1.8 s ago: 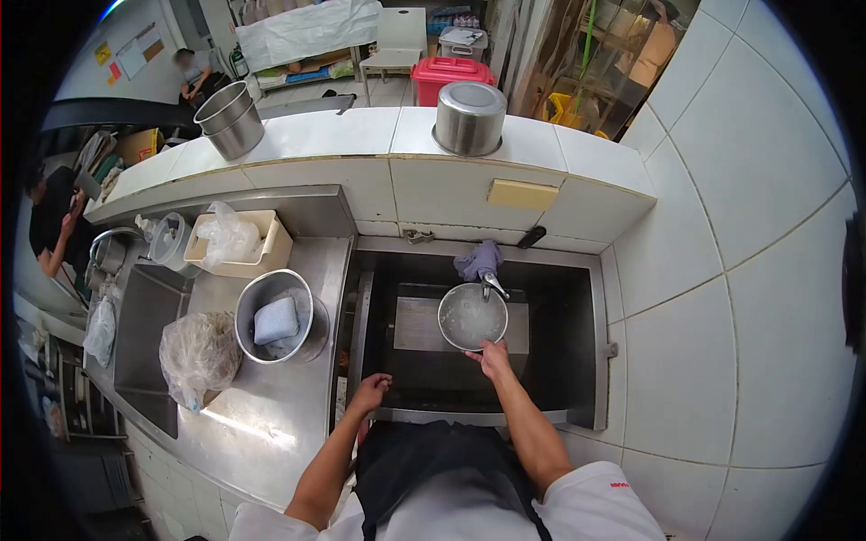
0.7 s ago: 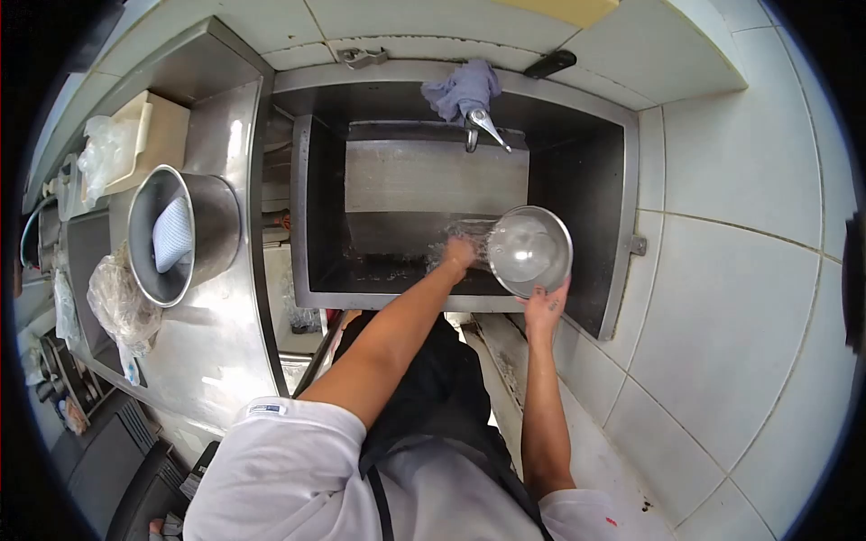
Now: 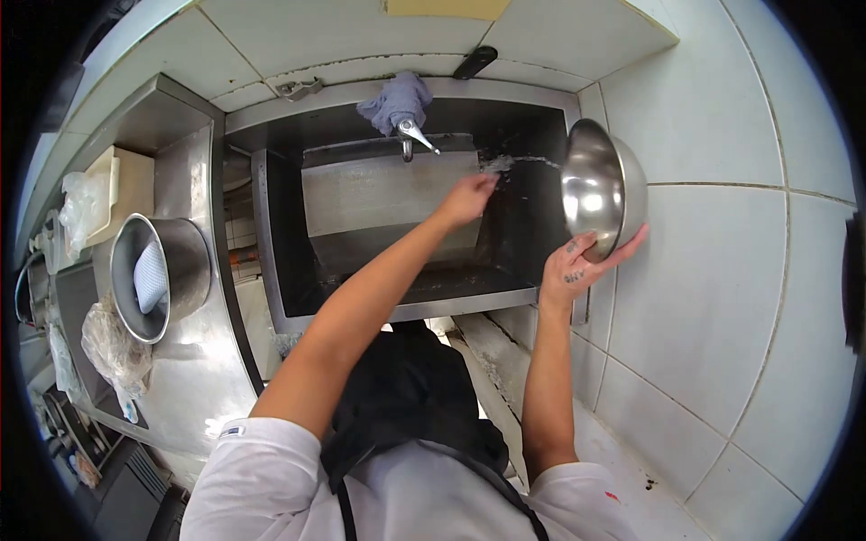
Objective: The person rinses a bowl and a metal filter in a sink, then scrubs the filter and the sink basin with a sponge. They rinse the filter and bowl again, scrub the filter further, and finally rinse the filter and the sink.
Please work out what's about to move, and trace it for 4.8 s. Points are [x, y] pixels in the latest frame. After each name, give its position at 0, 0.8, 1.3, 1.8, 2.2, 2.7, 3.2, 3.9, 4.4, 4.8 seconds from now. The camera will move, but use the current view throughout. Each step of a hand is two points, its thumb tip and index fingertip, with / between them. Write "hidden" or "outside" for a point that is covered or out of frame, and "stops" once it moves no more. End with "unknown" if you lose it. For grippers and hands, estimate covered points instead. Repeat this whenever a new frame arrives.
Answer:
small steel bowl: [602, 189] [474, 263] [473, 254] [478, 257] [510, 251] [532, 255] [530, 251] [533, 248] [521, 249] [498, 240]
metal filter basket: [387, 200] [395, 201] [390, 209] [390, 228] [378, 231] [405, 209] [405, 193] [393, 205] [388, 216] [379, 228]
left hand: [492, 181]/[496, 178] [413, 171]/[400, 145] [420, 194]/[400, 161] [413, 188]/[388, 195] [419, 226]/[389, 238] [437, 202]/[406, 214] [448, 212]/[420, 218] [421, 216]/[395, 227] [427, 239]/[402, 244] [406, 281]/[398, 267]
right hand: [587, 232]/[638, 222] [484, 290]/[496, 272] [479, 283]/[491, 268] [484, 286]/[496, 273] [512, 286]/[527, 271] [528, 293]/[548, 277] [530, 288]/[556, 271] [534, 283]/[554, 268] [526, 283]/[543, 268] [511, 264]/[519, 259]

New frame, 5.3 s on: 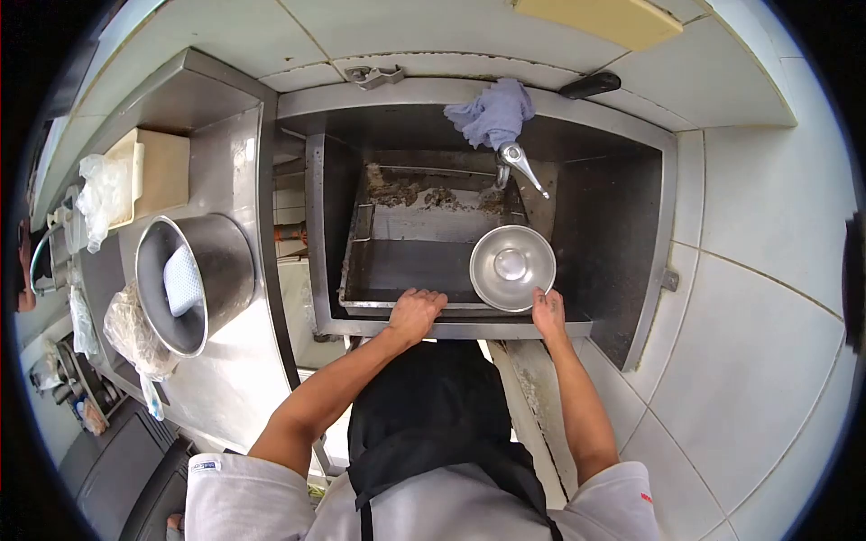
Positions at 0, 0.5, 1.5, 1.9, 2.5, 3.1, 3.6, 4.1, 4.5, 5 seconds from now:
small steel bowl: [513, 268] [504, 267] [576, 216] [512, 222] [464, 247] [450, 193] [469, 182] [516, 198] [504, 180] [520, 189]
metal filter basket: [430, 243] [435, 241] [458, 273] [457, 279] [496, 271] [485, 259] [474, 254] [462, 246] stops
left hand: [443, 310]/[439, 304] [437, 300]/[431, 297] [438, 305]/[425, 301] [431, 305]/[416, 301] [390, 289]/[386, 262] [497, 328]/[501, 306] [488, 300]/[487, 285] [476, 298]/[465, 265] [459, 304]/[444, 269] [454, 305]/[435, 272]
right hand: [536, 285]/[540, 296] [532, 288]/[533, 299] [586, 240]/[572, 235] [559, 235]/[556, 244] [509, 261]/[517, 258] [480, 209]/[477, 227] [492, 197]/[483, 207] [539, 215]/[549, 212] [526, 208]/[517, 208] [529, 220]/[540, 209]

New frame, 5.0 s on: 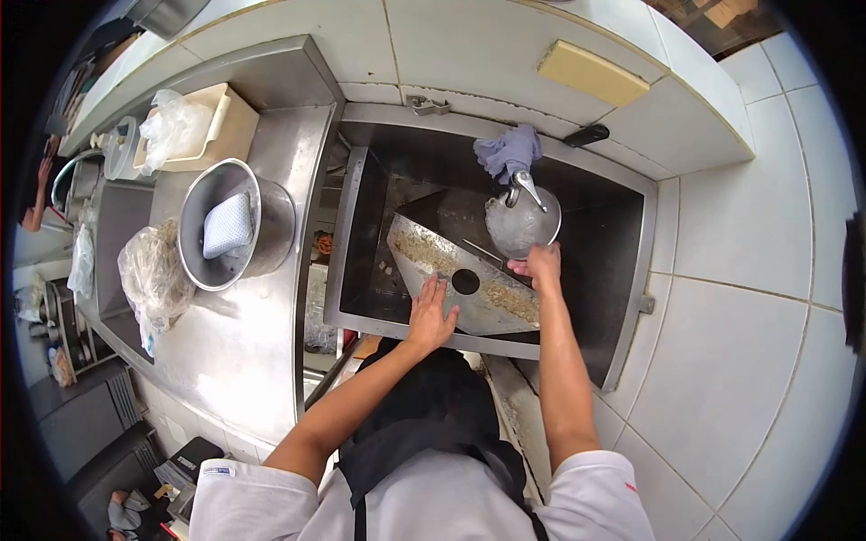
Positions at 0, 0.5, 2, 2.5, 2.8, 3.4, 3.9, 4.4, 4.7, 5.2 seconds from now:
small steel bowl: [524, 222] [587, 273] [209, 354] stops
metal filter basket: [467, 264] [469, 267] [469, 267] [469, 267] [474, 269] [501, 246] stops
blue sponge with green scouring side: [227, 226] [227, 226] [222, 196] [488, 284] [503, 272] [527, 215] [522, 223] [539, 240] [530, 240] [501, 219]
left hand: [458, 307]/[445, 276] [430, 334]/[423, 308] [217, 447]/[201, 433] [351, 320]/[349, 306] [444, 236]/[440, 226] [481, 204]/[467, 207] [523, 191]/[530, 178] [521, 200]/[527, 201] [527, 201]/[530, 201] [485, 176]/[487, 167]
right hand: [529, 243]/[539, 237] [561, 294]/[568, 285] [231, 195]/[227, 176] [474, 285]/[474, 261] [502, 276]/[511, 255] [522, 220]/[538, 201] [524, 226]/[533, 210] [541, 239]/[552, 228] [533, 241]/[545, 228] [497, 227]/[509, 208]

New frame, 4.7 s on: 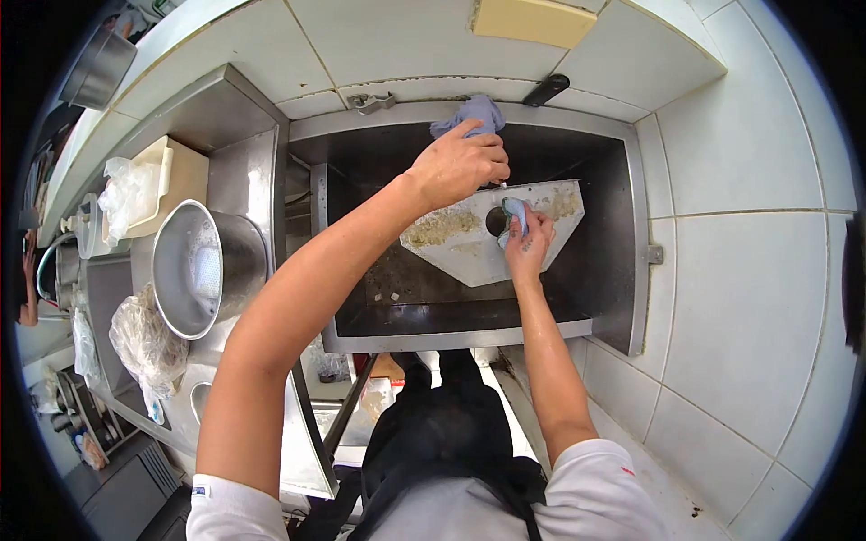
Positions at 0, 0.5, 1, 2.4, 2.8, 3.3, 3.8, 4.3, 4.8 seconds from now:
metal filter basket: [490, 231] [490, 231] [491, 235] [491, 229] [494, 222] [493, 220] [492, 216] [489, 215] [484, 214]
blue sponge with green scouring side: [514, 216] [478, 201] [411, 217] [464, 215] [553, 189] [533, 192] [522, 186] [534, 176] [566, 171]
left hand: [497, 173]/[501, 172] [445, 158]/[446, 149] [413, 202]/[414, 202] [430, 193]/[417, 198] [438, 194]/[416, 203] [438, 192]/[415, 203] [436, 191]/[412, 202] [434, 190]/[409, 203] [425, 191]/[410, 193]
right hand: [518, 217]/[527, 200] [475, 211]/[483, 187] [426, 233]/[428, 205] [462, 239]/[462, 210] [532, 210]/[541, 185] [527, 201]/[533, 180] [515, 195]/[525, 169] [528, 188]/[536, 166] [563, 185]/[567, 170]

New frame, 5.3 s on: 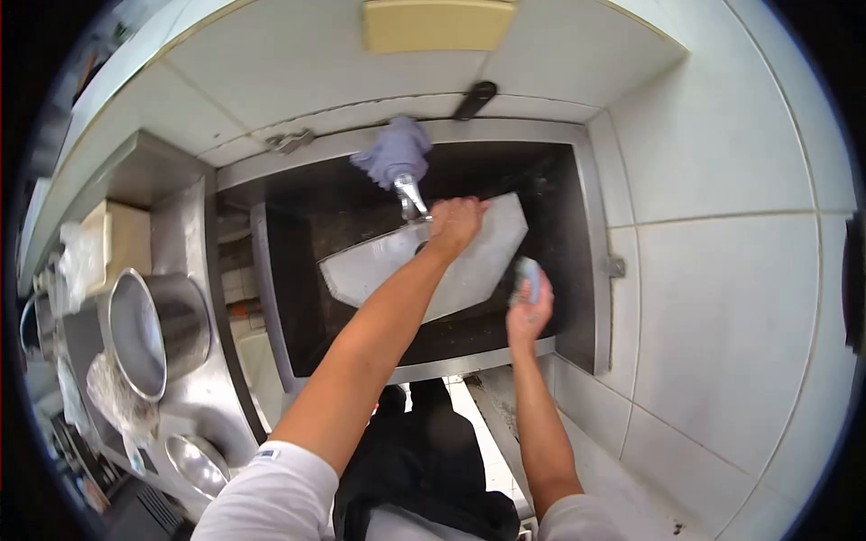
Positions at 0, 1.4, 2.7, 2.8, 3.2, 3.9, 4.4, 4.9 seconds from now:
metal filter basket: [426, 257] [435, 295] [427, 252] [429, 261] [425, 281] [409, 257] [411, 247] [411, 247]
blue sponge with green scouring side: [528, 280] [371, 261] [476, 202] [464, 206] [460, 228] [469, 199] [349, 333] [281, 347]
left hand: [490, 205]/[473, 210] [330, 274]/[338, 275] [362, 225]/[347, 236] [367, 241]/[349, 251] [353, 250]/[334, 260] [340, 200]/[324, 200] [347, 333]/[327, 310] [270, 353]/[268, 329]
right hand: [527, 276]/[536, 263] [363, 273]/[385, 260] [468, 207]/[465, 191] [466, 207]/[467, 196] [443, 250]/[466, 232] [466, 195]/[473, 186] [365, 305]/[350, 301] [284, 338]/[280, 328]

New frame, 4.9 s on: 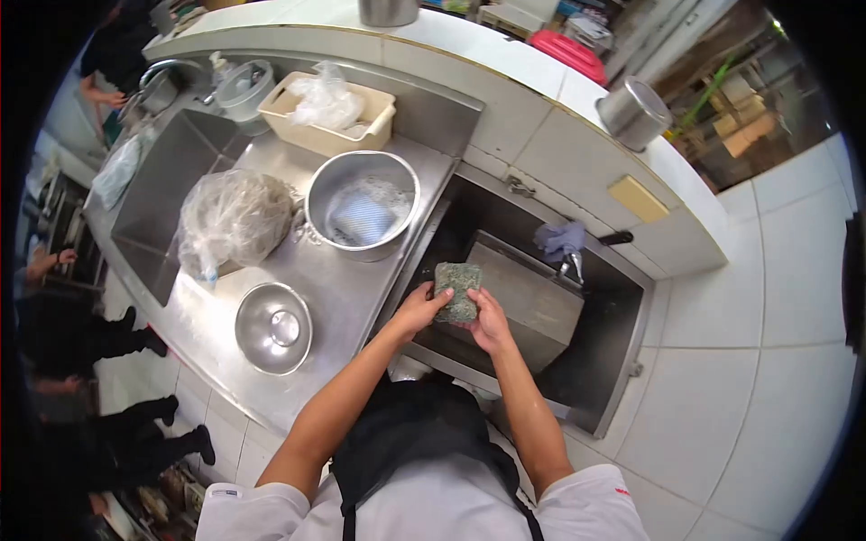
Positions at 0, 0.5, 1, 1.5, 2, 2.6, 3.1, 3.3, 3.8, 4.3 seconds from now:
blue sponge with green scouring side: [457, 292] [516, 295] [529, 302] [523, 298] [530, 294] [534, 295] [519, 287] [518, 292] [522, 281] [350, 173]
left hand: [453, 289]/[445, 276] [525, 288]/[508, 276] [544, 280]/[531, 280] [535, 283]/[526, 272] [542, 280]/[532, 271] [545, 282]/[540, 270] [540, 279]/[527, 272] [533, 292]/[530, 281] [472, 310]/[473, 298] [240, 325]/[226, 311]
right hand: [474, 287]/[466, 281] [581, 263]/[581, 256] [566, 289]/[557, 289] [544, 275]/[534, 268] [592, 287]/[579, 288] [593, 274]/[583, 274] [545, 265]/[533, 266] [546, 261]/[536, 269] [524, 266]/[528, 268] [348, 213]/[355, 195]

